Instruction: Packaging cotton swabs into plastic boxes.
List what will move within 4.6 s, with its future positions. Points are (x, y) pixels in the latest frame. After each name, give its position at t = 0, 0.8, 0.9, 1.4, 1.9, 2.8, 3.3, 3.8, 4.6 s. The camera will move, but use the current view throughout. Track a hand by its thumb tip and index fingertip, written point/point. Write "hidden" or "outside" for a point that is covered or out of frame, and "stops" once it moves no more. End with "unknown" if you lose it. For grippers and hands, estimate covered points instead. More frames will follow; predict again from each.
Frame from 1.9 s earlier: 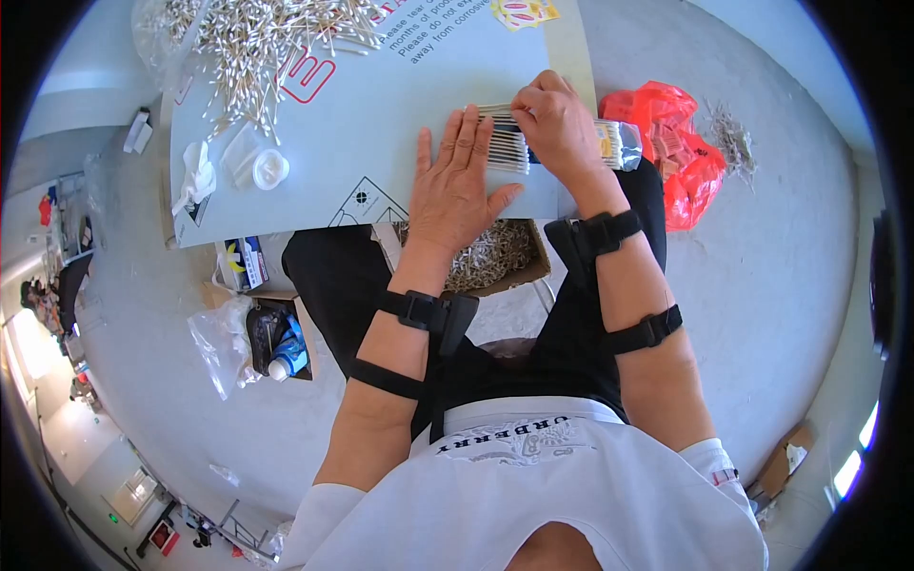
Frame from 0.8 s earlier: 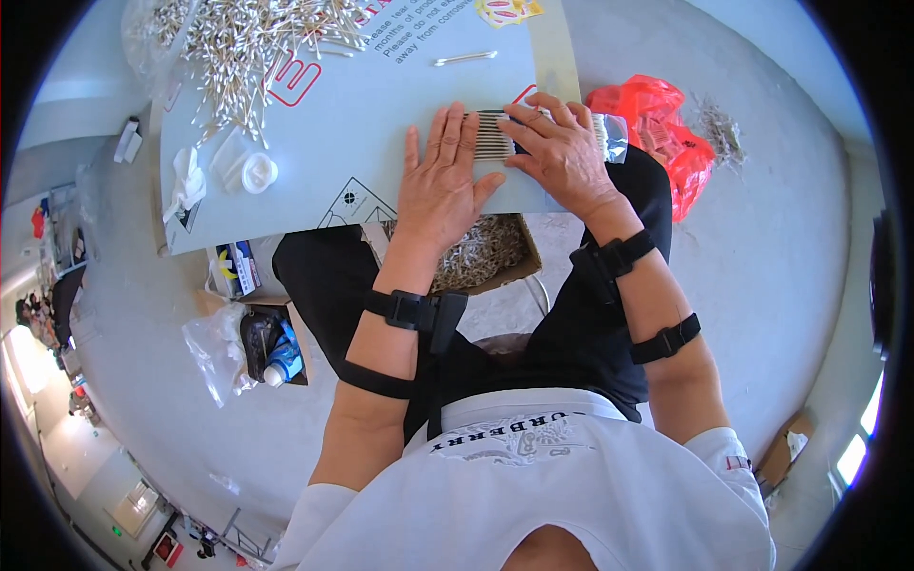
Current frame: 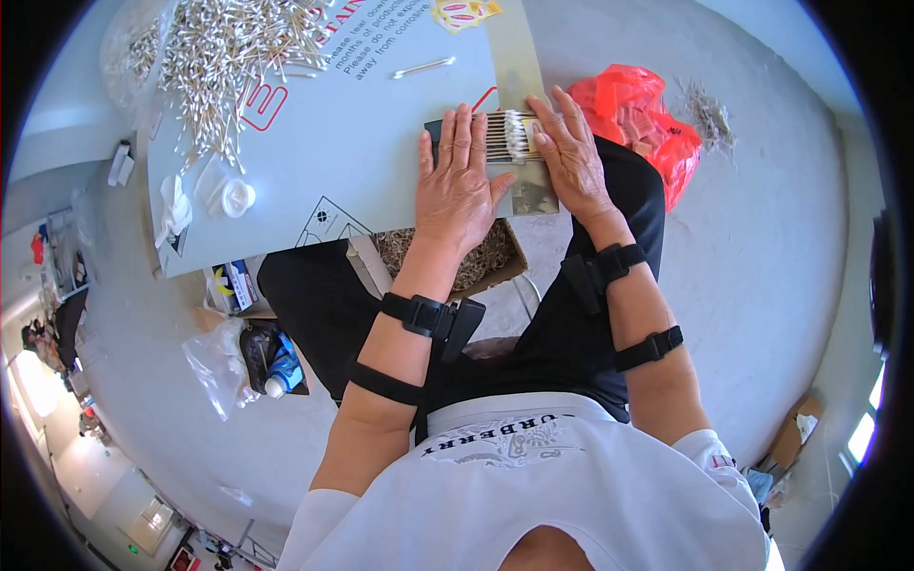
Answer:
left hand: (509, 174)/(478, 113) (518, 184)/(490, 124) (514, 187)/(488, 128) (517, 182)/(498, 120) (491, 187)/(485, 146) (488, 175)/(487, 173) (451, 186)/(454, 179) (454, 176)/(461, 166) (473, 177)/(475, 174)

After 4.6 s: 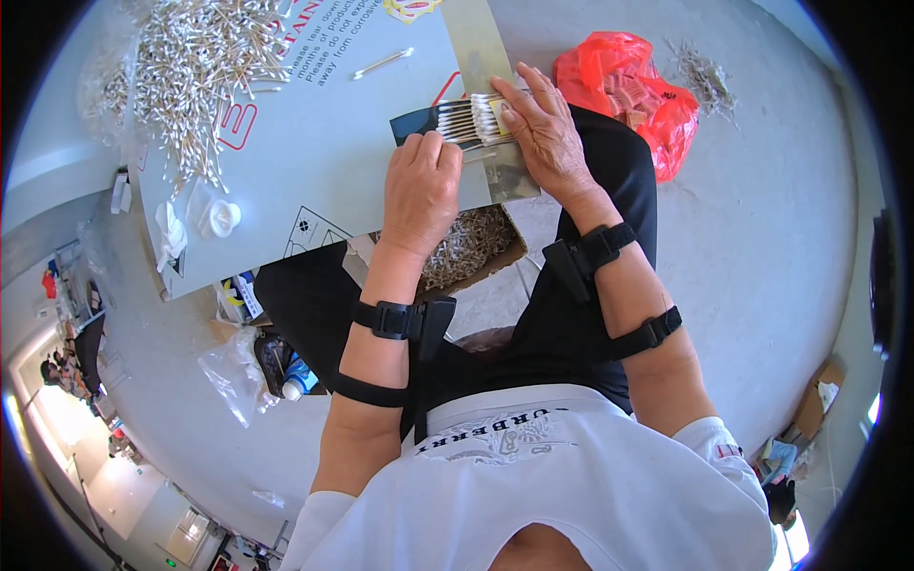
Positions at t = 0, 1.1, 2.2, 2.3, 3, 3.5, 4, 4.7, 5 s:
clear plastic pouch with yellow label: (500, 116) (500, 116) (514, 116) (511, 119) (514, 115) (525, 111) (526, 111) (544, 108) (546, 110)
bunch of cotton swabs: (460, 121) (462, 119) (501, 118) (498, 122) (507, 117) (524, 111) (523, 112) (541, 107) (543, 111)
left hand: (451, 167)/(452, 164) (460, 123)/(423, 85) (451, 96)/(447, 74) (425, 97)/(411, 78) (449, 91)/(440, 69) (538, 110)/(497, 70) (476, 117)/(467, 89) (491, 104)/(492, 82) (479, 101)/(482, 89)
right hand: (504, 110)/(496, 79) (504, 111)/(497, 80) (540, 83)/(527, 104) (541, 84)/(530, 106) (545, 80)/(530, 106) (537, 82)/(528, 105) (511, 116)/(521, 107) (506, 118)/(516, 101) (523, 107)/(528, 95)

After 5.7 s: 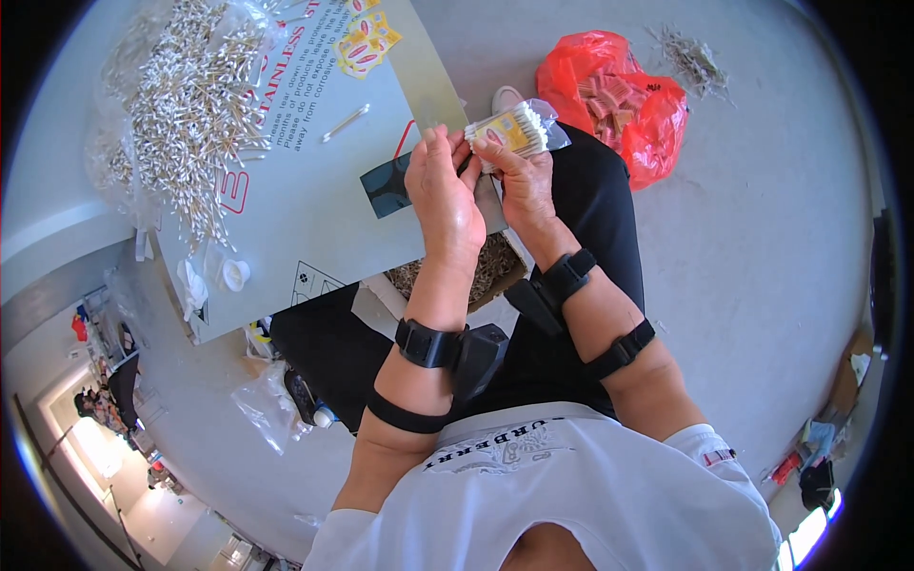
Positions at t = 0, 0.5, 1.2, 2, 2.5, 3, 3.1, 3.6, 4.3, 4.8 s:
clear plastic pouch with yellow label: (513, 133) (520, 132) (561, 114) (494, 217) (430, 237) (423, 240) (423, 237) (424, 229) (414, 220) (408, 214)
bunch of cotton swabs: (508, 134) (516, 133) (557, 116) (495, 220) (431, 240) (423, 242) (424, 239) hidden hidden hidden
left hand: (423, 127)/(443, 126) (424, 126)/(444, 124) (463, 116)/(493, 107) (463, 253)/(472, 249) (416, 245)/(413, 241) (415, 250)/(411, 248) (417, 250)/(414, 246) (425, 249)/(426, 230) (416, 235)/(418, 235) (405, 221)/(398, 219)
right hand: (477, 142)/(488, 124) (516, 113)/(507, 109) (542, 102)/(535, 91) (487, 186)/(472, 188) (471, 240)/(454, 219) (445, 240)/(442, 237) (446, 236)/(441, 235) (442, 238)/(437, 233) (435, 233)/(428, 232) (428, 206)/(423, 206)

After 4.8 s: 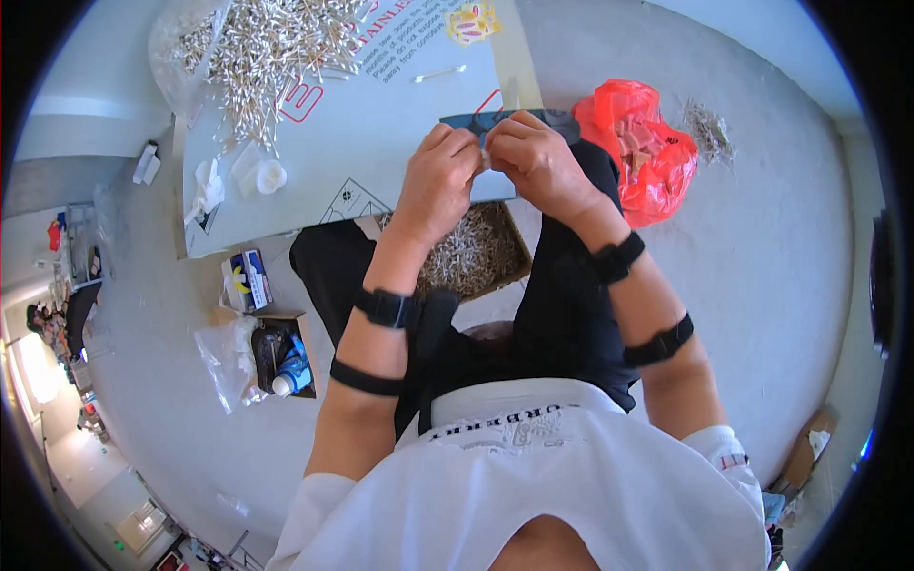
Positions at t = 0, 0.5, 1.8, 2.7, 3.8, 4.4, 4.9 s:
left hand: (476, 167)/(476, 159) (479, 179)/(495, 154) (455, 179)/(452, 169) (460, 177)/(457, 166) (465, 170)/(462, 159) (456, 169)/(456, 164) (455, 169)/(451, 163)
right hand: (500, 160)/(499, 157) (506, 161)/(504, 150) (497, 161)/(496, 154) (486, 172)/(489, 163) (483, 168)/(480, 157) (478, 165)/(485, 160) (493, 161)/(498, 156)

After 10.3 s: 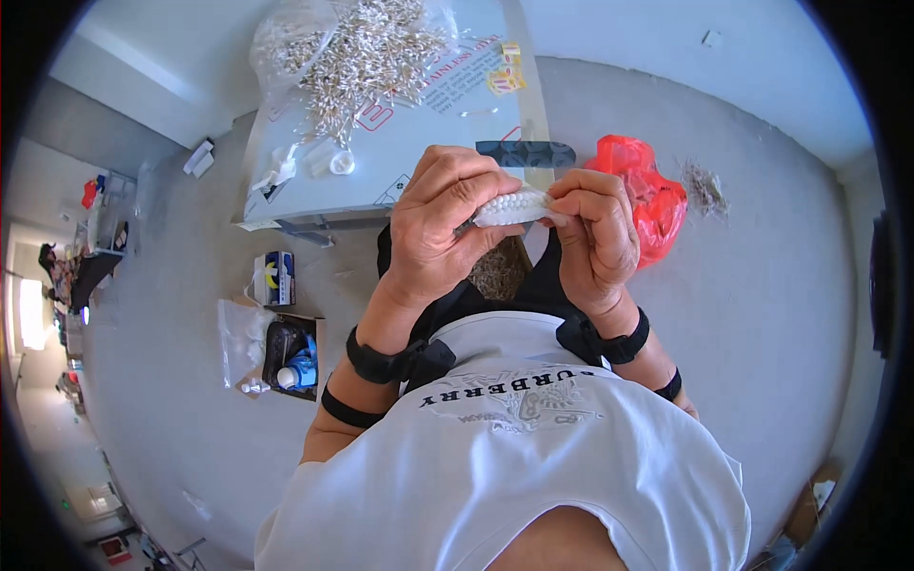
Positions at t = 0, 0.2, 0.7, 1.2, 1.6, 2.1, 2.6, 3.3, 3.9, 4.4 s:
clear plastic pouch with yellow label: (513, 210) (512, 210) (507, 222) (513, 179) (509, 174) (519, 201) (520, 200) (520, 182) (509, 188) (511, 188)
bunch of cotton swabs: (513, 208) (512, 208) (507, 221) (513, 173) (509, 174) (519, 201) (520, 200) (520, 180) (509, 186) (511, 186)
left hand: (524, 227)/(515, 186) (524, 224)/(512, 188) (516, 232)/(518, 198) (459, 151)/(491, 149) (535, 189)/(517, 151) (544, 216)/(534, 178) (545, 222)/(533, 178) (534, 213)/(518, 154) (510, 180)/(493, 153) (510, 184)/(494, 158)
right hand: (547, 208)/(557, 201) (544, 213)/(554, 206) (538, 221)/(546, 213) (554, 226)/(556, 217) (514, 229)/(522, 177) (519, 215)/(516, 180) (524, 211)/(520, 179) (515, 207)/(519, 189) (516, 208)/(510, 197) (530, 193)/(519, 201)

